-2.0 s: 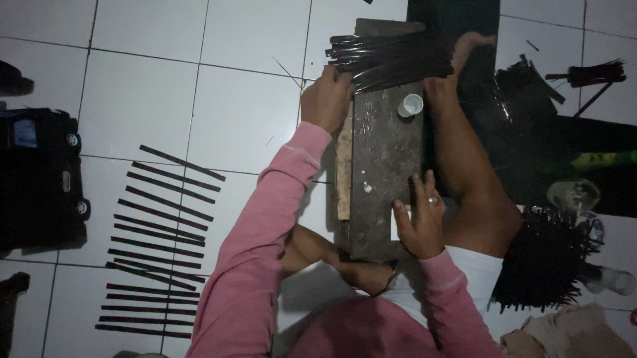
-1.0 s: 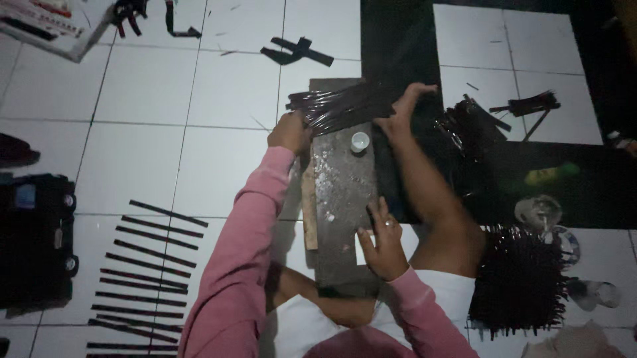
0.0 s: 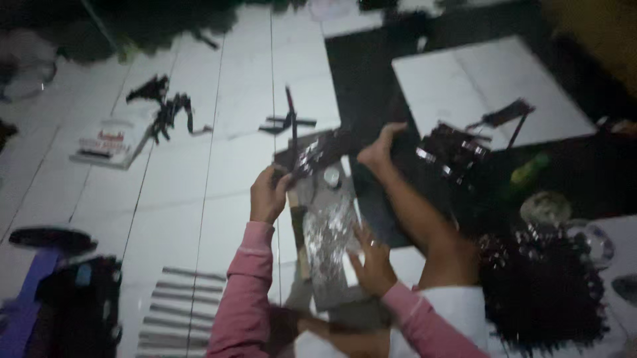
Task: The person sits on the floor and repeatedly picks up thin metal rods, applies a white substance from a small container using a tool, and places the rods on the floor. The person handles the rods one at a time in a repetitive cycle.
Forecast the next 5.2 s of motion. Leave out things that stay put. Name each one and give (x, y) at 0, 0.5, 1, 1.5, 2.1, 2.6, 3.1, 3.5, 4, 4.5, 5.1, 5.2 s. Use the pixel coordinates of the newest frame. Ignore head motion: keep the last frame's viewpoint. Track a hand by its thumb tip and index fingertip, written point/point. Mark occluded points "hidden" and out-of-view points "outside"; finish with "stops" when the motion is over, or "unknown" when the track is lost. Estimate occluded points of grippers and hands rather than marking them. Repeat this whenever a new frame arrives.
thin glossy black strip: (293, 127) (338, 257) (341, 264) (341, 265) (344, 265) (343, 266) (343, 266) (343, 263) (341, 259) (341, 259) (225, 283) (184, 264)
left hand: (287, 176)/(284, 172) (323, 312)/(326, 304) (332, 333)/(335, 323) (338, 333)/(340, 326) (339, 335)/(340, 327) (340, 334)/(340, 328) (335, 333)/(340, 329) (337, 331)/(347, 328) (335, 330)/(347, 321) (337, 330)/(349, 328) (228, 315)/(238, 308) (193, 291)/(192, 282)
right hand: (350, 253)/(356, 226) (392, 243)/(401, 223) (338, 195)/(335, 179) (331, 193)/(334, 181) (358, 181)/(355, 187) (353, 224)/(347, 224) (350, 297)/(343, 289) (351, 312)/(341, 299) (357, 323)/(345, 315) (352, 302)/(343, 291) (413, 262)/(406, 256) (413, 261)/(405, 254)

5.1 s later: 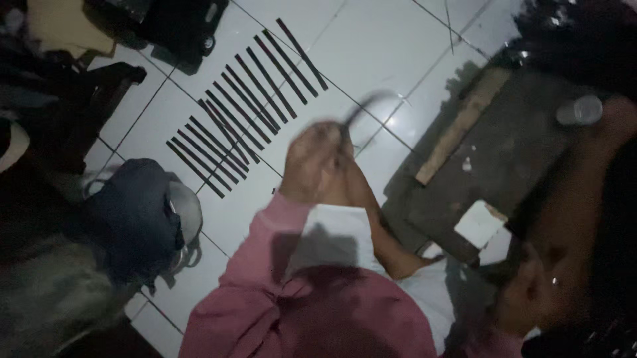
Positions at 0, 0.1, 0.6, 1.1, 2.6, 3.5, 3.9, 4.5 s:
thin glossy black strip: (356, 111) (333, 46) (311, 38) (312, 47) stops
thin glossy black strip: hidden hidden hidden hidden (473, 191) (469, 197) (467, 198) (462, 203)
left hand: (330, 141)/(341, 143) (315, 84)/(320, 71) (340, 71)/(337, 76) (333, 79)/(345, 65) (392, 221)/(397, 215) (389, 234)/(392, 233) stops
right hand: (530, 267)/(525, 252) (530, 267)/(527, 250) (525, 258)/(528, 249) (508, 251)/(518, 237) (551, 204)/(581, 183) (567, 122)/(593, 110) outside/(608, 139) (533, 177)/(521, 164)

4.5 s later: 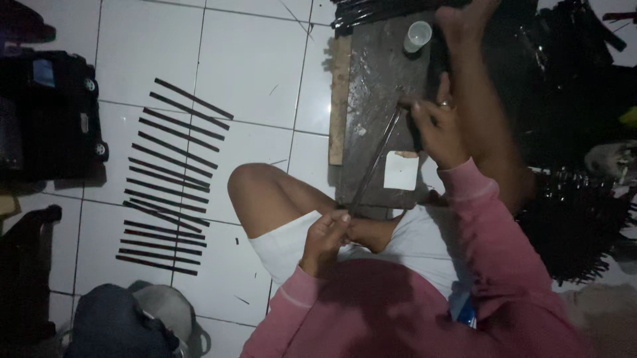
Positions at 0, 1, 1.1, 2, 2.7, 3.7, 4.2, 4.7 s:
thin glossy black strip: (376, 159) (379, 156) (379, 152) (330, 169) (185, 83) (201, 84) stops
thin glossy black strip: hidden hidden hidden hidden hidden hidden outside (382, 147)
left hand: (346, 218)/(351, 217) (345, 220)/(360, 217) (342, 218)/(359, 219) (296, 226)/(302, 215) (244, 97)/(240, 86) (349, 23)/(345, 9) (348, 32)/(347, 7) (336, 202)/(334, 186)
right hand: (416, 106)/(404, 100) (367, 222)/(359, 208) (368, 219)/(360, 204) (435, 114)/(430, 103) (482, 129)/(510, 104) (469, 168)/(474, 146) (468, 176)/(474, 153) (469, 128)/(471, 101)

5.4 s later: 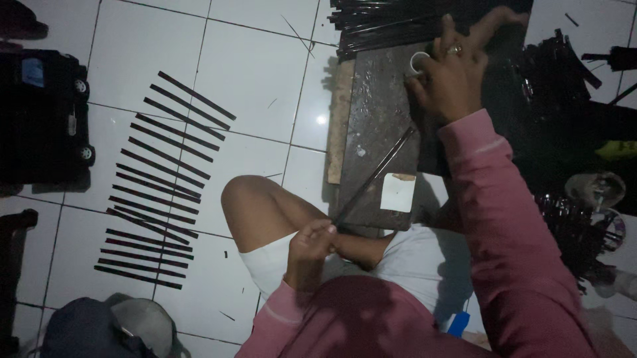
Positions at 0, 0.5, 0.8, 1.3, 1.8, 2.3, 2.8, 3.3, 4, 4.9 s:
thin glossy black strip: (373, 176) (375, 176) (374, 178) (373, 182) (380, 176) (380, 175) (381, 174) (369, 182) (187, 75) (205, 84)
left hand: (332, 230)/(333, 223) (331, 234)/(335, 225) (334, 235)/(337, 229) (335, 232)/(340, 242) (341, 242)/(343, 237) (336, 235)/(350, 241) (340, 236)/(350, 243) (325, 238)/(329, 238) (201, 92)/(207, 85) (343, 54)/(335, 31)
right hand: (413, 81)/(419, 66) (410, 86)/(427, 68) (460, 109)/(442, 115) (421, 145)/(413, 145) (363, 236)/(358, 224) (357, 240)/(350, 225) (366, 227)/(358, 214) (426, 140)/(420, 128) (474, 170)/(480, 168) (444, 181)/(441, 166)

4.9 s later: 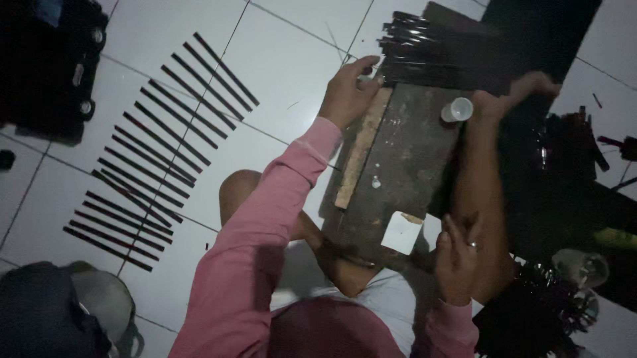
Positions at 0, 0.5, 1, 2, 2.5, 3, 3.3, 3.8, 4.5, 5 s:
thin glossy black strip: hidden (436, 69) (419, 62) (386, 213) (384, 213) (386, 214) (385, 212) (386, 216) (391, 218) (393, 216)
left hand: (377, 83)/(375, 58) (383, 59)/(376, 52) (386, 9)/outside (334, 258)/(333, 245) (327, 261)/(330, 250) (328, 259)/(335, 258) (329, 257)/(333, 255) (331, 260)/(338, 257) (331, 261)/(347, 266) (337, 265)/(346, 262)
right hand: (444, 233)/(444, 216) (454, 252)/(457, 234) (454, 257)/(460, 239) (450, 127)/(461, 107) (438, 125)/(455, 107) (466, 119)/(471, 114) (474, 164)/(455, 165) (429, 191)/(422, 198) (358, 269)/(353, 248) (355, 267)/(350, 251)

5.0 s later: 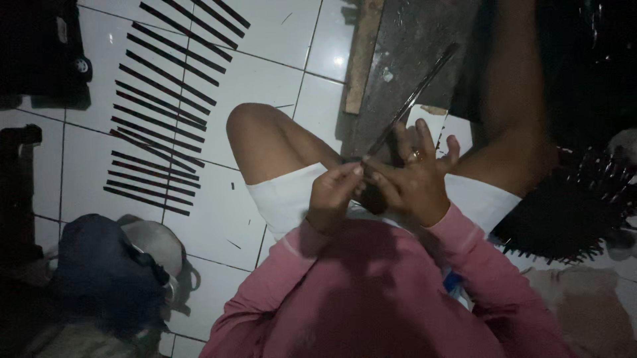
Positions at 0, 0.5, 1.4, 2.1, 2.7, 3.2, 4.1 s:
thin glossy black strip: (410, 102) (405, 106) outside outside stops
thin glossy black strip: hidden hidden hidden hidden outside outside (398, 110)
left hand: (356, 172)/(367, 169) (346, 172)/(353, 171) outside/(254, 1) outside outside outside (343, 161)/(344, 164)
right hand: (377, 172)/(370, 157) (387, 169)/(378, 152) (475, 136)/(474, 125) (465, 143)/(464, 125) (468, 152)/(468, 132) (466, 158)/(469, 139) outside

